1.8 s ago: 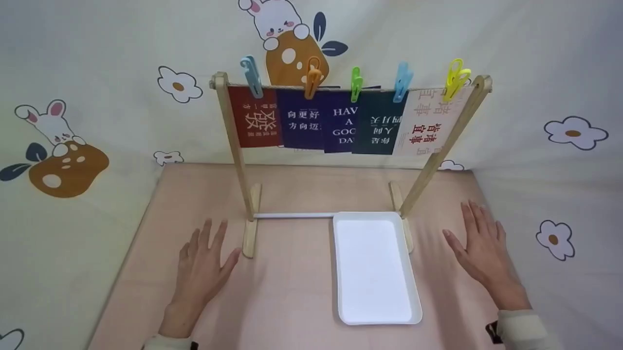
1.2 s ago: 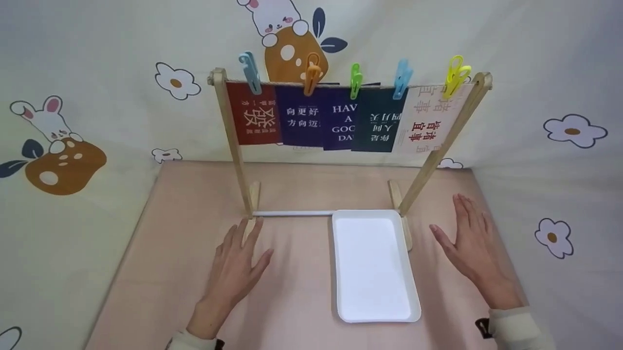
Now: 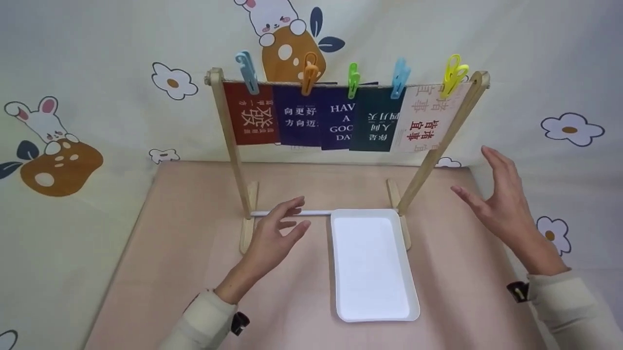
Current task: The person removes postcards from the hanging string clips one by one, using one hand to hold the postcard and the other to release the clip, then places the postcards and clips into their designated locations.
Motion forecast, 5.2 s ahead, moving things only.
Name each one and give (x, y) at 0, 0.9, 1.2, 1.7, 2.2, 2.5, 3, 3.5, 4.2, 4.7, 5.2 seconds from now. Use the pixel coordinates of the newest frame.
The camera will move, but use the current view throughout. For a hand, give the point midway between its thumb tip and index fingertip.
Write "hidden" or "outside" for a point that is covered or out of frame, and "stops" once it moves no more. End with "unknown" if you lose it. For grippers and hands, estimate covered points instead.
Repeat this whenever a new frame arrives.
pale pink postcard with red characters: (424, 119) (424, 119) (424, 119) (424, 119) (424, 119) (424, 119) (426, 120) (427, 122) (432, 126) (420, 134) (411, 151)
yellow clothespin: (453, 74) (453, 74) (453, 74) (453, 74) (453, 74) (453, 74) (453, 75) (452, 76) (464, 72) (468, 70) (465, 76)
left hand: (305, 214) (355, 182) (368, 168) (379, 154) (385, 145) (392, 142) (397, 140) (396, 142) (400, 147) (389, 153) (382, 169)
right hand: (463, 172) (470, 134) (474, 112) (465, 88) (451, 79) (444, 78) (444, 70) (453, 69) (465, 64) (474, 61) (473, 79)

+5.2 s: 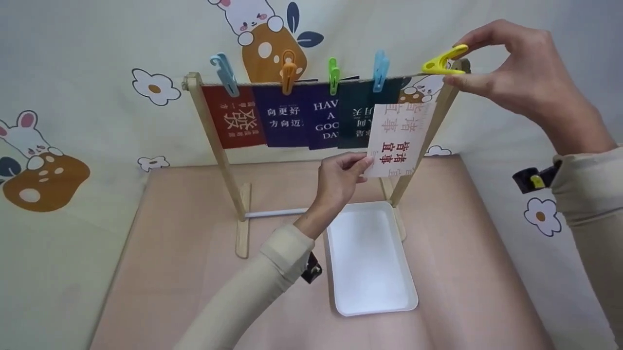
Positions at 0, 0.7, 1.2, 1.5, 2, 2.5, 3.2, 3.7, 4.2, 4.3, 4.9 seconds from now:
pale pink postcard with red characters: (396, 140) (380, 166) (358, 180) (343, 190) (313, 203) (298, 214) (293, 241) (293, 256) stops
yellow clothespin: (444, 62) (426, 97) (405, 129) (397, 138) (382, 162) (376, 183) (364, 216) (357, 221) stops
left hand: (369, 160) (354, 184) (332, 200) (321, 209) (294, 222) (281, 234) (276, 257) (278, 270) stops
right hand: (450, 64) (434, 104) (410, 133) (405, 140) (388, 163) (381, 186) (368, 218) (363, 227) (363, 229) stops

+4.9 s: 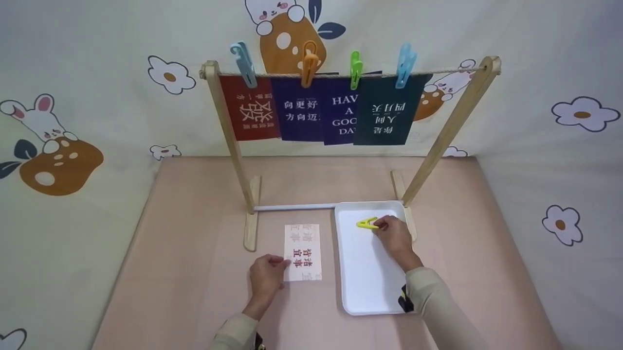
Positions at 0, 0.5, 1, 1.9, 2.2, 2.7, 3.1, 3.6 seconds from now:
left hand: (282, 264) (282, 256) (289, 248) (317, 209) (321, 192) (335, 166) (342, 149) (347, 134)
right hand: (371, 231) (373, 231) (377, 227) (388, 191) (390, 175) (396, 142) (404, 110) (413, 75)

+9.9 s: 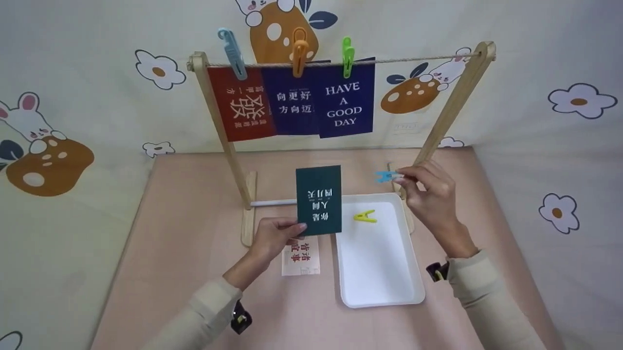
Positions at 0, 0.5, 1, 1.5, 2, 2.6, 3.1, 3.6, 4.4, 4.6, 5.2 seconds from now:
dark green postcard: (319, 200) (305, 222) (302, 238) (300, 246) stops
light blue clothespin: (388, 177) (376, 207) (370, 220) (368, 228) stops
left hand: (301, 228) (290, 249) (287, 261) (284, 267) (282, 266) (282, 266) (282, 265) (279, 259) (285, 231) (289, 219) (302, 179)
right hand: (393, 176) (378, 208) (372, 221) (371, 229) (372, 232) (374, 235) (373, 235) (376, 235) (383, 204) (385, 192) (382, 157)

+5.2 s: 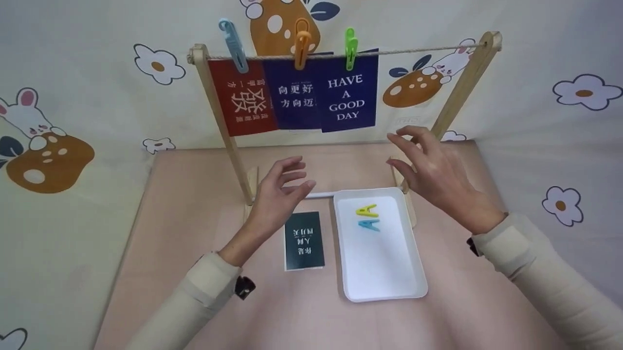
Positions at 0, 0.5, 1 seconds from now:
left hand: (304, 174) (308, 151) (314, 135)
right hand: (385, 151) (376, 127) (367, 89)

